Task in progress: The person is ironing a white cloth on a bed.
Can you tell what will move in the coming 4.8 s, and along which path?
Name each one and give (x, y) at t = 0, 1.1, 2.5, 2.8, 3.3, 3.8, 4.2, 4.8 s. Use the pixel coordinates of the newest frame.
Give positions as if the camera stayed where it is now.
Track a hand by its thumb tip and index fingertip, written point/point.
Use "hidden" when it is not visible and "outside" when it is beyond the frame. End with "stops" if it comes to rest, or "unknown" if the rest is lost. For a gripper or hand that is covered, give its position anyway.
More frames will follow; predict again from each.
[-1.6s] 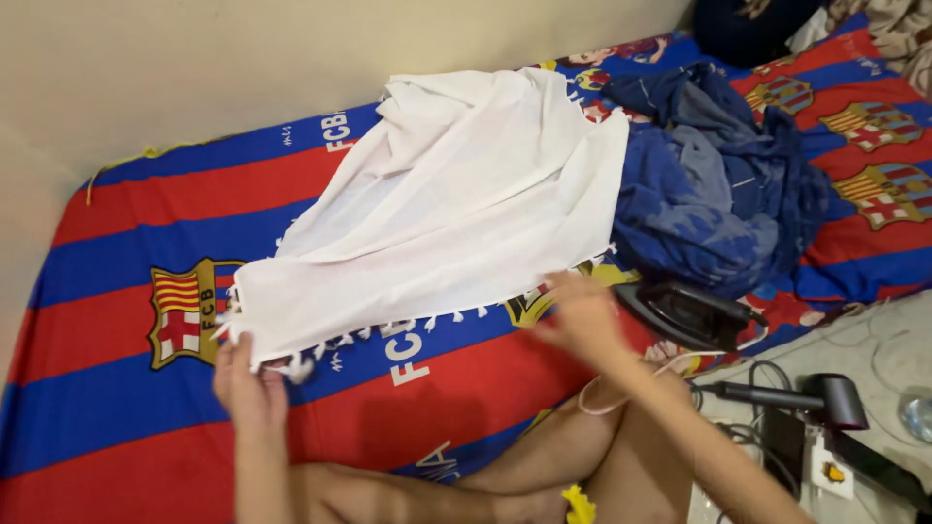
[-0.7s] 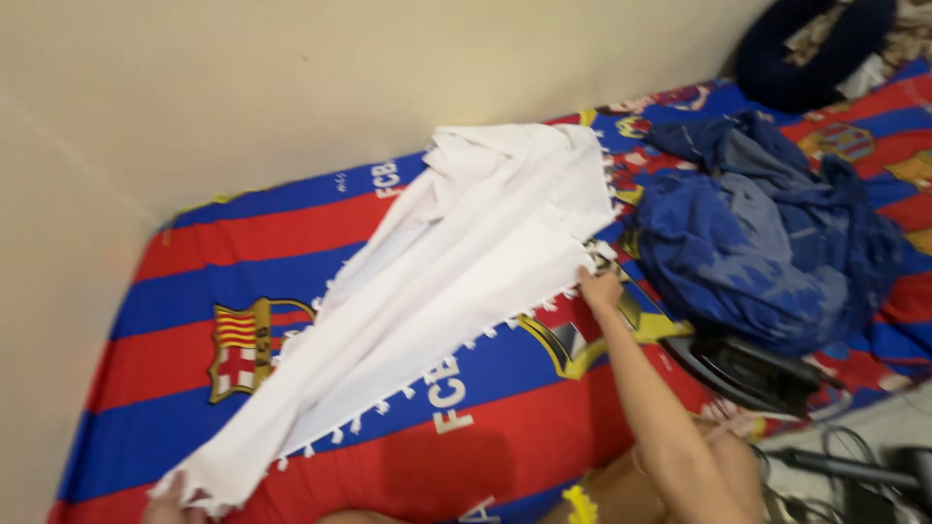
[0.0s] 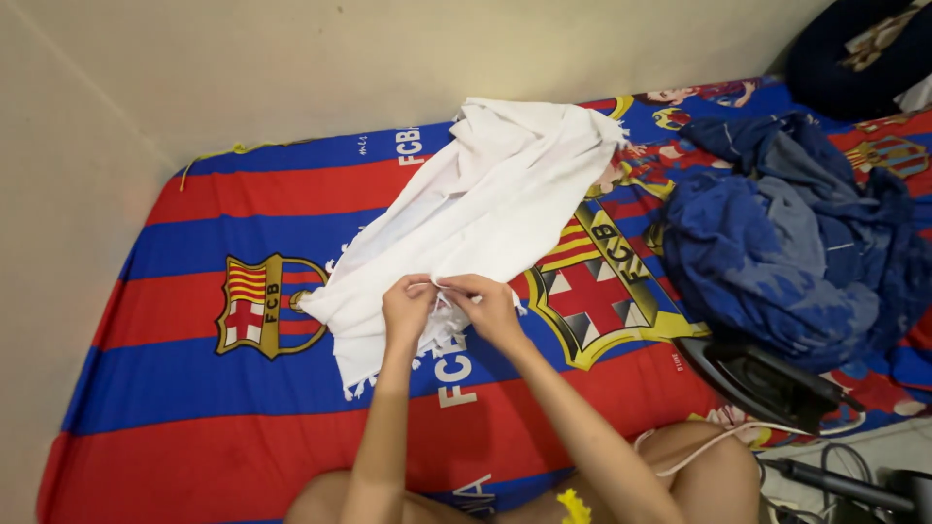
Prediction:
white tasseled cloth: (466, 218) (468, 221) (503, 281) outside (496, 202) (506, 243) (503, 230) (489, 232)
left hand: (434, 284)/(430, 277) (436, 302)/(412, 264) (257, 141)/(245, 120) outside (346, 329)/(351, 313) (513, 426)/(495, 355) (455, 356)/(459, 337) (413, 379)/(413, 371)
right hand: (447, 294)/(443, 281) (444, 302)/(438, 279) (618, 187)/(606, 175) outside (604, 310)/(593, 300) (518, 394)/(519, 379) (482, 355)/(473, 334) (443, 385)/(437, 373)

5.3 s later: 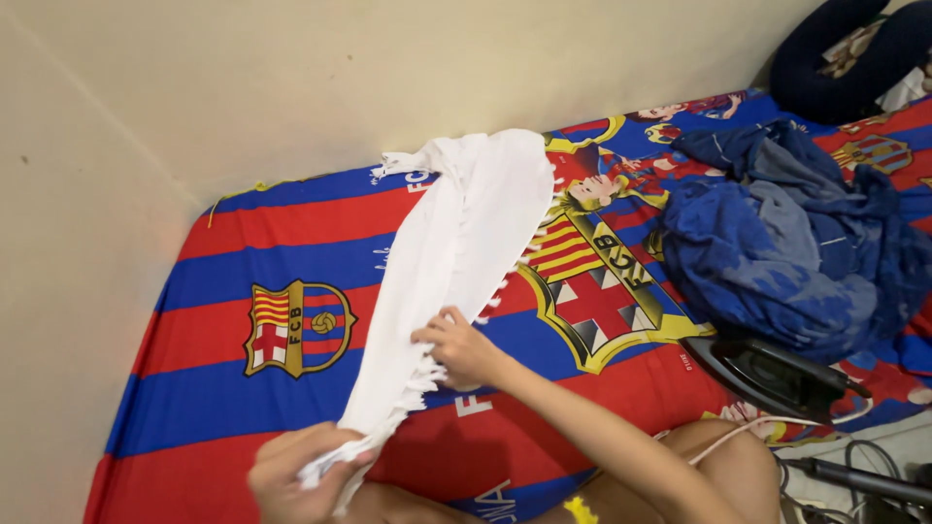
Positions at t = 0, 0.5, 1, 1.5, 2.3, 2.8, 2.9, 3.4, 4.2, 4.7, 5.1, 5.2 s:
white tasseled cloth: (451, 269) (360, 314) (472, 245) (465, 267) (447, 279) (434, 299) (408, 305) (409, 323) (379, 300) (372, 330) stops
right hand: (438, 371)/(431, 359) (460, 262)/(454, 249) (424, 349)/(419, 331) (434, 382)/(421, 358) (389, 359)/(390, 347) (412, 400)/(414, 401) (428, 391)/(421, 389) (455, 380)/(459, 364) (529, 273)/(530, 251) (523, 381)/(521, 376) (512, 336)/(513, 320) (525, 326)/(518, 322)

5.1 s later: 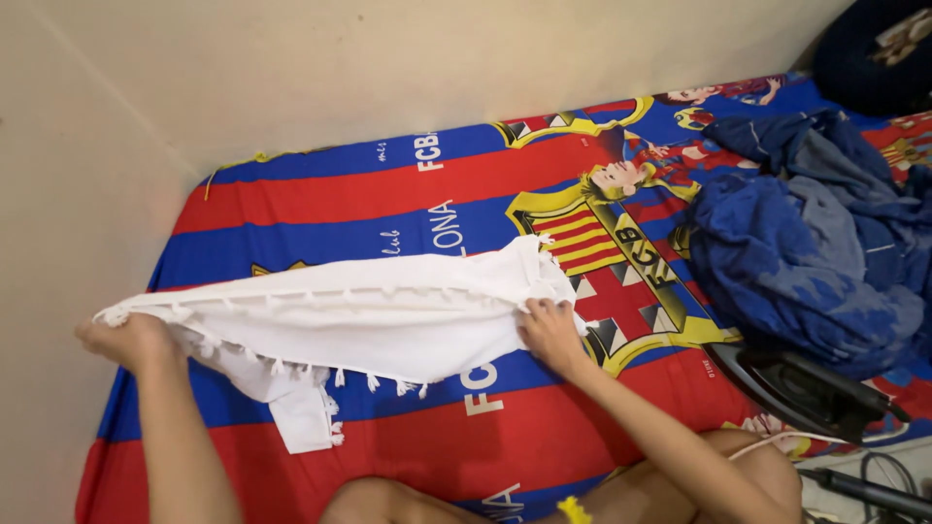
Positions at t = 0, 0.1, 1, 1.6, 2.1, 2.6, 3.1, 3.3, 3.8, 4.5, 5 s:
white tasseled cloth: (371, 317) (371, 315) (372, 304) (432, 301) (452, 329) (444, 318) (443, 320) (441, 323) (457, 332) (455, 333) (479, 326)
left hand: (122, 310)/(110, 306) (129, 321)/(103, 310) (186, 325)/(180, 319) (350, 351)/(323, 319) (533, 365)/(540, 361) (484, 405)/(474, 345) (443, 419)/(437, 406) (462, 420)/(468, 412) (516, 439)/(513, 435) (497, 407)/(483, 413) (456, 266)/(463, 248)
right hand: (522, 329)/(523, 312) (535, 319)/(528, 314) (578, 288)/(579, 279) (625, 331)/(617, 324) (589, 399)/(584, 371) (622, 390)/(610, 371) (587, 404)/(586, 396) (566, 386)/(578, 383) (538, 450)/(537, 419) (553, 477)/(545, 445) (605, 370)/(602, 357)

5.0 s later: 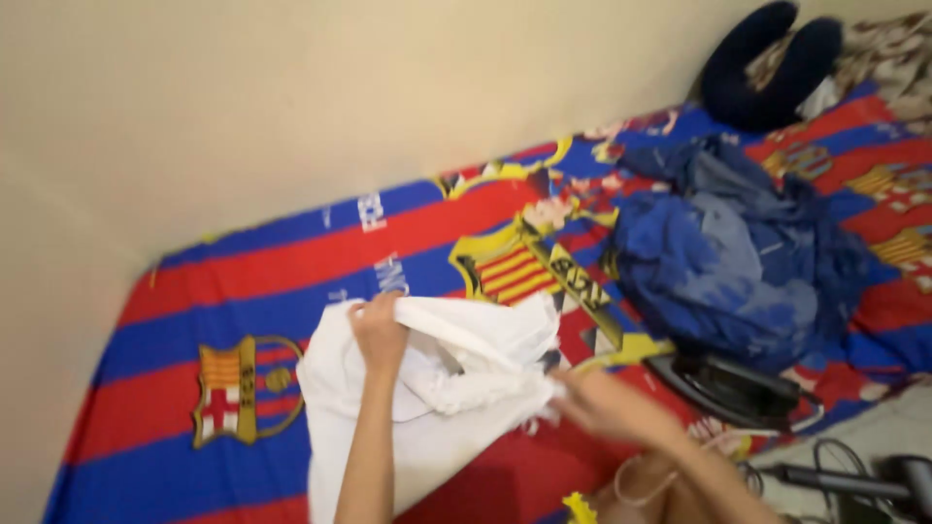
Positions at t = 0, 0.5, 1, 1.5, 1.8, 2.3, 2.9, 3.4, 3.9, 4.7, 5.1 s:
white tasseled cloth: (430, 371) (474, 208) (453, 218) (461, 252) (428, 247) (414, 245) (402, 210) (447, 277) (459, 364) (437, 356) (437, 356)
black corded iron: (728, 389) (728, 389) (728, 389) (728, 389) (728, 389) (728, 389) (728, 389) (728, 389) (728, 389) (524, 317) (438, 328)
left hand: (402, 314)/(406, 296) (313, 212)/(296, 184) (283, 236)/(289, 209) (262, 257)/(260, 248) (219, 236)/(216, 220) (162, 263)/(155, 261) (132, 194)/(138, 185) (278, 387)/(278, 365) (330, 449)/(327, 445) (340, 374)/(312, 354) (349, 386)/(322, 370)
right hand: (551, 395)/(548, 382) (577, 33)/(588, 34) (608, 27)/(610, 28) (602, 55)/(604, 57) (612, 56)/(609, 56) (622, 106)/(607, 83) (572, 88)/(562, 91) (644, 267)/(626, 245) (662, 370)/(658, 333) (516, 317)/(545, 310) (435, 325)/(453, 327)

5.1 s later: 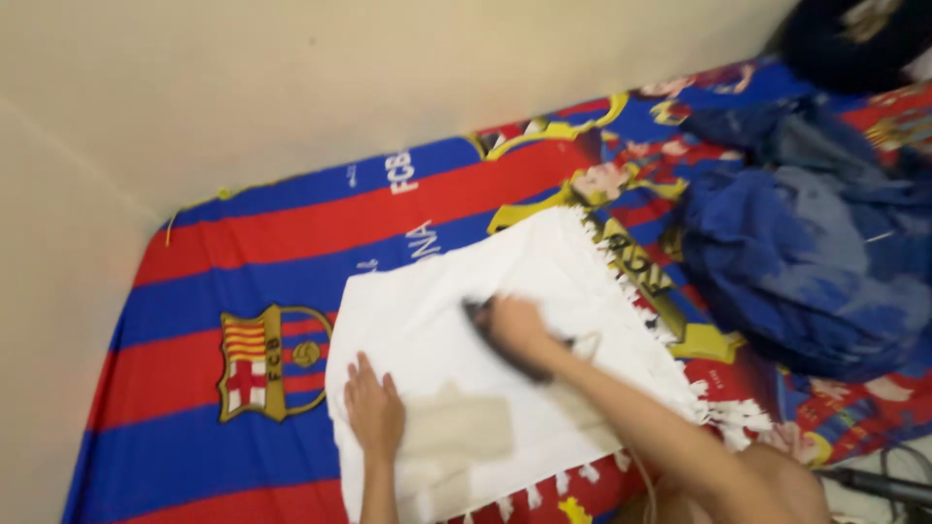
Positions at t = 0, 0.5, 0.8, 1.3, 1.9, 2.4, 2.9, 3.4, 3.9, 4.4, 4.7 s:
black corded iron: (510, 339) (537, 335) (556, 322) (493, 332) (514, 293) (509, 253) (508, 267) (441, 385) (613, 339) (498, 394) (625, 355)
left hand: (388, 377)/(359, 357) (396, 370)/(370, 352) (397, 378)/(372, 359) (399, 365)/(375, 345) (379, 350)/(362, 332) (349, 321)/(340, 309) (338, 305)/(322, 276) (368, 372)/(340, 359) (354, 386)/(334, 398) (360, 403)/(352, 377) (356, 395)/(344, 371)
right hand: (482, 317)/(501, 319) (515, 314)/(533, 305) (521, 294)/(545, 289) (476, 315)/(498, 311) (509, 266)/(531, 260) (502, 272)/(524, 268) (502, 274)/(525, 268) (411, 352)/(429, 346) (578, 295)/(601, 298) (467, 352)/(487, 352) (604, 306)/(636, 309)

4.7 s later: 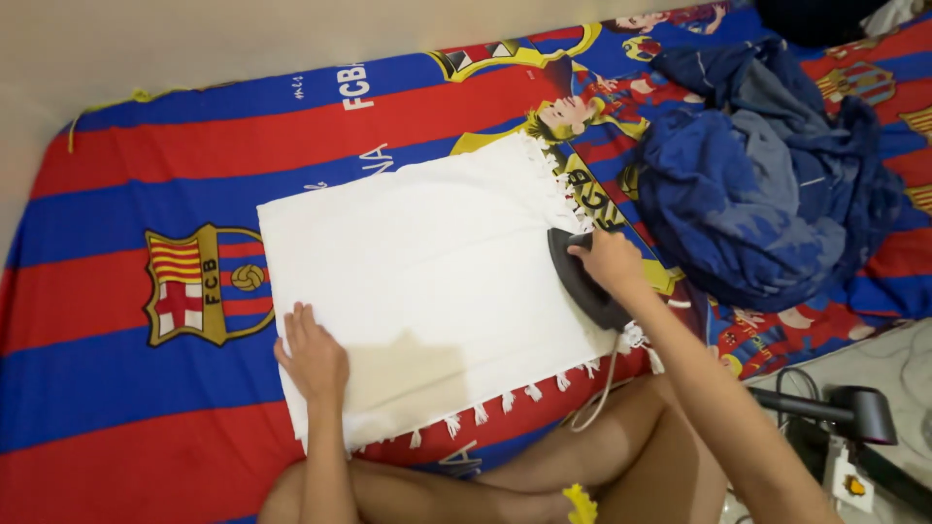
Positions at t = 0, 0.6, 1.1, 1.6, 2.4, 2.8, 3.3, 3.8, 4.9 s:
white tasseled cloth: (430, 291) (430, 291) (430, 291) (430, 291) (430, 291) (430, 291) (430, 291) (430, 291) (476, 310)
black corded iron: (588, 278) (394, 295) (353, 321) (324, 225) (473, 326) (582, 290) (469, 234) (638, 251) (671, 264)
left hand: (318, 329)/(306, 306) (315, 360)/(288, 373) (315, 371)/(295, 383) (312, 365)/(294, 380) (320, 352)/(302, 353) (305, 330)/(281, 328) (327, 319)/(297, 298) (315, 318)/(268, 321) (325, 305)/(327, 303)
right hand: (565, 247)/(593, 250) (373, 294)/(393, 269) (341, 325)/(357, 299) (299, 215)/(321, 201) (448, 303)/(477, 294) (545, 264)/(566, 266) (450, 209)/(471, 212) (624, 220)/(653, 223) (427, 428)/(421, 402)

